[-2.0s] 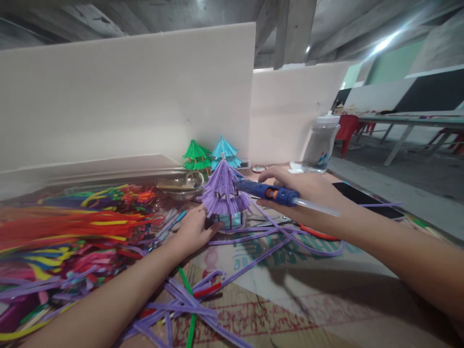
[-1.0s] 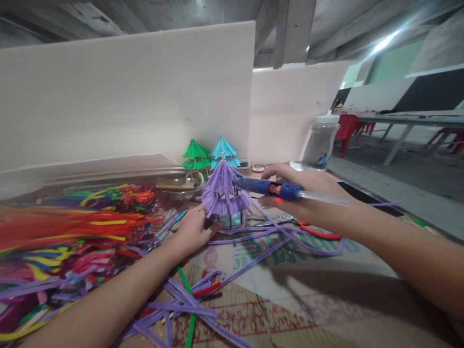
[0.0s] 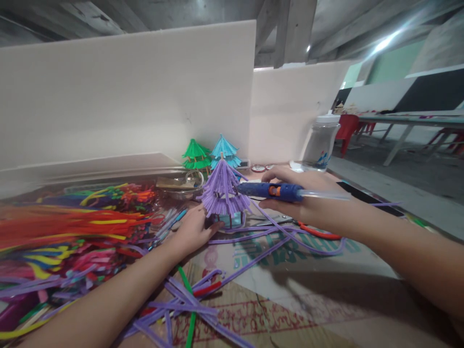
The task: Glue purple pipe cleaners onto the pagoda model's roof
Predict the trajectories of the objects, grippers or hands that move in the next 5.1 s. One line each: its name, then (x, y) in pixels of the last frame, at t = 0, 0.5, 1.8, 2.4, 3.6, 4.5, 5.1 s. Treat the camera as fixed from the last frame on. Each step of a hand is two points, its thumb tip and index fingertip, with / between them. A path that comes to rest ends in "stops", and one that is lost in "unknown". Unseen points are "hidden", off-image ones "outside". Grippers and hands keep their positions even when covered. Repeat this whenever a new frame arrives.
blue hot glue gun: (274, 190) (277, 189) hidden (275, 185) (272, 193) (294, 150) (275, 177)
left hand: (220, 220)/(218, 207) (220, 221)/(218, 209) (221, 220)/(215, 220) (222, 220)/(214, 219) (221, 221)/(214, 218) (223, 221)/(215, 218) (222, 221)/(217, 214)

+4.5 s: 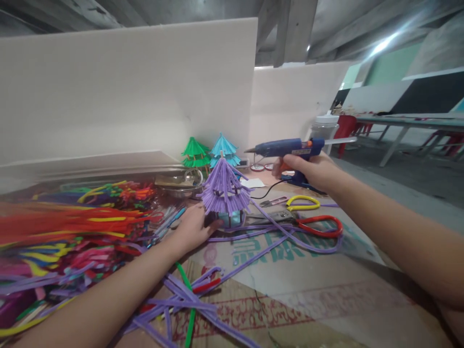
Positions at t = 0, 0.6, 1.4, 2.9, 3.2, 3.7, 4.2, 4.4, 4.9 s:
blue hot glue gun: (294, 149) (275, 176) (271, 184) (282, 167) (275, 162) (260, 169) (262, 170) (265, 168) (265, 168)
right hand: (279, 157)/(275, 171) (259, 189)/(269, 180) (257, 196)/(265, 182) (265, 181)/(272, 176) (268, 170)/(270, 170) (260, 176)/(260, 174) (274, 181)/(275, 176) (262, 202)/(270, 204) (257, 212)/(263, 213)

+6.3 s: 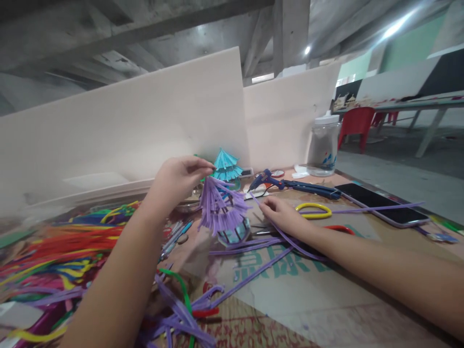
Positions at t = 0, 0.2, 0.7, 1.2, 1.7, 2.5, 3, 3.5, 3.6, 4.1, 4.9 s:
long purple pipe cleaner: (291, 243) (288, 240) (288, 242) (291, 238) (251, 266) (262, 263) (263, 278) (253, 258) (252, 258) (249, 254) (248, 254)
left hand: (211, 171)/(213, 171) (205, 171)/(207, 170) (215, 170)/(217, 167) (218, 169)/(218, 167) (216, 165)/(215, 164) (220, 170)/(223, 168) (220, 171)/(223, 171) (221, 171)/(224, 171) (220, 171)/(223, 171) (224, 176)/(224, 174) (225, 184)/(226, 172)
right hand: (259, 205)/(265, 213) (259, 205)/(265, 213) (259, 206)/(265, 213) (263, 194)/(269, 203) (235, 201)/(242, 206) (245, 214)/(250, 218) (243, 215)/(248, 220) (239, 213)/(245, 218) (239, 213)/(244, 217) (237, 211)/(245, 215) (238, 212)/(247, 223)

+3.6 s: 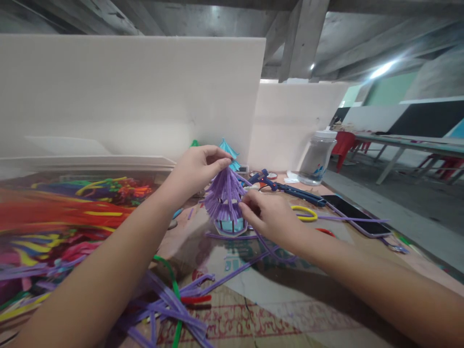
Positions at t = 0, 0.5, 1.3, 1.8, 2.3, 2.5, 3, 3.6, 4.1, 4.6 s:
long purple pipe cleaner: (265, 248) (262, 244) (260, 244) (261, 244) (259, 243) (259, 243) (257, 246) (257, 245) (259, 239) (261, 242)
left hand: (231, 161)/(231, 162) (234, 167)/(232, 164) (233, 174)/(234, 164) (232, 171)/(233, 158) (232, 176)/(237, 161) (233, 176)/(237, 161) (237, 178)/(244, 162) (237, 176)/(241, 158) (221, 150)/(219, 159) (221, 152)/(221, 155)
right hand: (241, 205)/(245, 210) (239, 204)/(245, 209) (240, 205)/(247, 217) (238, 205)/(244, 211) (240, 204)/(245, 210) (240, 200)/(247, 207) (241, 199)/(246, 207) (240, 202)/(244, 208) (251, 187)/(251, 196) (269, 198)/(270, 204)

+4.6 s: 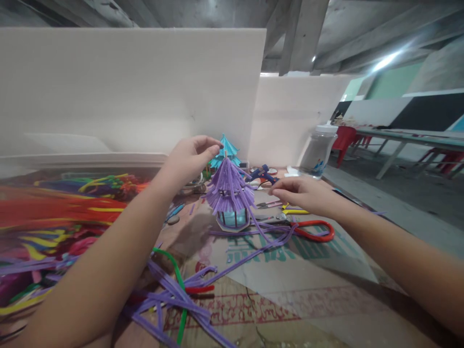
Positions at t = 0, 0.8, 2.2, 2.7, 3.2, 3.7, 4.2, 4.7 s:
purple pagoda model: (230, 193) (232, 198) (230, 199) (232, 199) (234, 203) (230, 196) stops
long purple pipe cleaner: (262, 235) (263, 239) (263, 237) (264, 239) (269, 234) (262, 237) (248, 281) (246, 274)
left hand: (222, 147)/(222, 150) (235, 158)/(232, 158) (236, 161)/(234, 162) (237, 162)/(236, 163) (244, 166)/(243, 167) (229, 157)/(229, 157) (224, 149)/(223, 150) (234, 156)/(233, 156)
right hand: (270, 193)/(271, 199) (251, 190)/(254, 200) (253, 197)/(243, 195) (248, 188)/(252, 192) (249, 182)/(252, 189) (275, 160)/(275, 180) (266, 177)/(275, 188) (262, 187)/(260, 196)

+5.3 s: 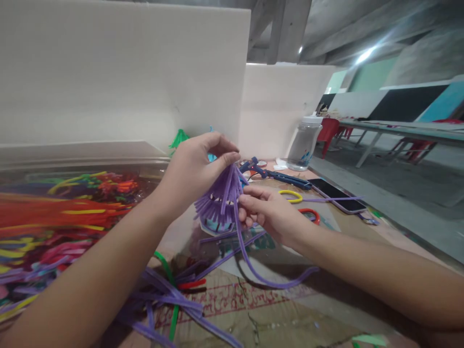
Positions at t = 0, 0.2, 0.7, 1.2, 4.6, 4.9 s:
purple pagoda model: (220, 199) (219, 199) (220, 199) (219, 200) (210, 190) (216, 195)
long purple pipe cleaner: (250, 267) (249, 266) (250, 265) (249, 264) (232, 253) (238, 259)
red-handled scissors: (306, 215) (306, 215) (306, 215) (306, 215) (309, 201) (298, 201)
left hand: (236, 154)/(235, 155) (236, 154)/(235, 155) (235, 154)/(234, 154) (235, 154)/(235, 154) (218, 142)/(216, 150) (229, 148)/(225, 156)
right hand: (236, 197)/(238, 200) (233, 201)/(236, 199) (235, 199)/(237, 199) (238, 198)/(238, 200) (300, 215)/(282, 201) unknown

